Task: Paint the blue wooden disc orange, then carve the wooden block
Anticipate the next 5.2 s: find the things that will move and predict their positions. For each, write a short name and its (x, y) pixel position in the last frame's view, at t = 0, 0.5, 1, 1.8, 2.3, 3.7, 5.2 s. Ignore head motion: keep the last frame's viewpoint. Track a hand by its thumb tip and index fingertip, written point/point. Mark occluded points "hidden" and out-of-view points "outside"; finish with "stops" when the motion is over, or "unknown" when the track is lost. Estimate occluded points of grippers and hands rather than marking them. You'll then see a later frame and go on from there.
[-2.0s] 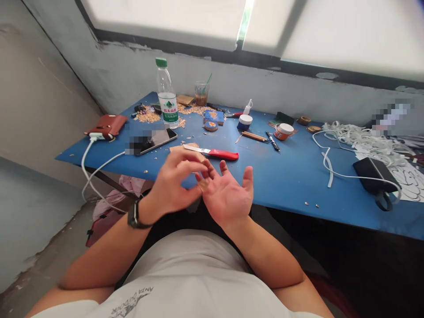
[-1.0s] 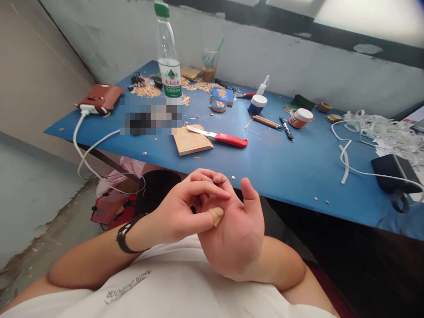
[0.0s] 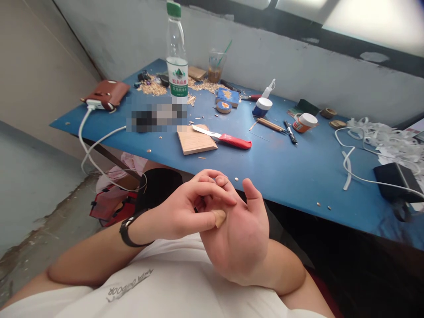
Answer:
smartphone: (159, 117) (159, 117) (159, 117) (159, 117) (159, 117) hidden (147, 117)
left hand: (215, 216)/(234, 208) (223, 215)/(227, 210) (221, 210)/(228, 201) (211, 215)/(225, 196) (201, 153)/(202, 146) unknown
right hand: (243, 170)/(220, 187) (236, 171)/(215, 190) (236, 171)/(215, 188) (236, 161)/(214, 178) (231, 60)/(246, 109) (220, 117)/(238, 128) (220, 120)/(237, 131)

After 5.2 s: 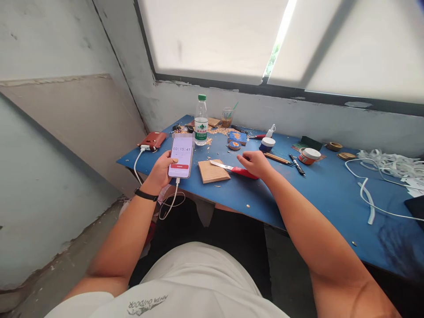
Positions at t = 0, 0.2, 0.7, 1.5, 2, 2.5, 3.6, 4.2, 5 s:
red-handled knife: (234, 170) (234, 170) (234, 170) (234, 164) (240, 150) (245, 148) hidden (231, 160) (232, 158)
square wooden block: (213, 171) (213, 171) (213, 171) (213, 171) (218, 172) (227, 158) (225, 155) stops
left hand: (180, 159)/(177, 151) (180, 160)/(176, 152) (182, 158)/(177, 155) (188, 157)/(183, 152) (222, 184)/(222, 155) (232, 172)/(235, 144) (239, 165)/(231, 139) (236, 164)/(238, 143) (236, 160)/(234, 140)
right hand: (233, 156)/(248, 163) (235, 156)/(247, 164) (229, 165)/(239, 168) (232, 167)/(239, 167) (235, 155)/(242, 155) (242, 154)/(247, 151) unknown

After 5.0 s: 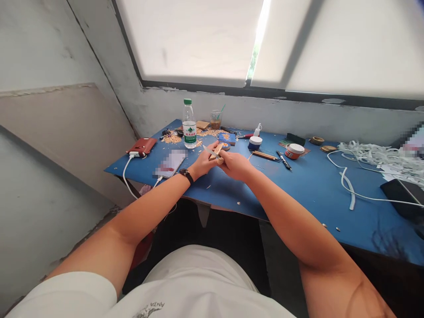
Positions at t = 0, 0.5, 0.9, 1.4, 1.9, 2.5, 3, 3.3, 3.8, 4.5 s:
square wooden block: (216, 154) (217, 155) (216, 154) (216, 154) (218, 155) (215, 158) (215, 160) stops
left hand: (224, 160)/(222, 141) (227, 163)/(226, 145) (229, 162)/(224, 145) (229, 163)/(224, 146) (231, 161)/(227, 147) (223, 150)/(225, 146) (222, 157)/(225, 147) (221, 153)/(225, 146) (223, 152)/(223, 149) (222, 153)/(221, 152)
right hand: (217, 162)/(217, 161) (223, 164)/(220, 166) (224, 163)/(222, 165) (223, 162)/(223, 164) (226, 160)/(227, 164) (217, 162)/(222, 165) (219, 164)/(224, 167) (217, 164)/(223, 166) (218, 165)/(225, 172) (218, 163)/(226, 169)

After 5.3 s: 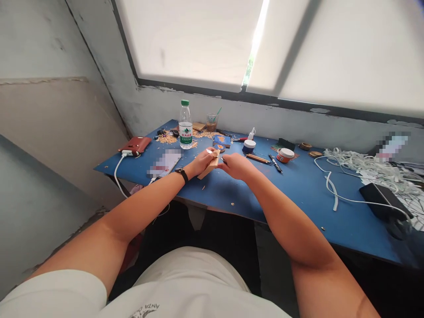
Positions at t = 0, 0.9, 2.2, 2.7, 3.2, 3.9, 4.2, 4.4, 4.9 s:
square wooden block: (209, 164) (209, 165) (209, 166) (208, 167) (207, 169) (207, 168) (207, 168) (207, 169) (204, 172)

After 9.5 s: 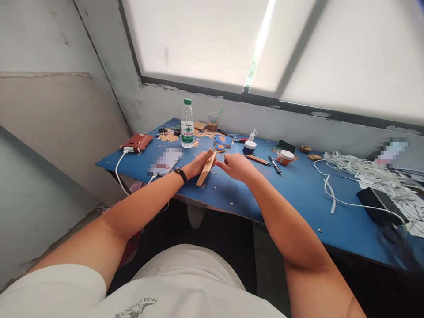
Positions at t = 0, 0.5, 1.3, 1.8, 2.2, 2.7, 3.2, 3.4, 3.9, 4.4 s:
left hand: (216, 146)/(212, 163) (223, 156)/(214, 161) (222, 151)/(213, 159) (215, 145)/(213, 161) (217, 149)/(213, 163) (220, 154)/(210, 161) unknown

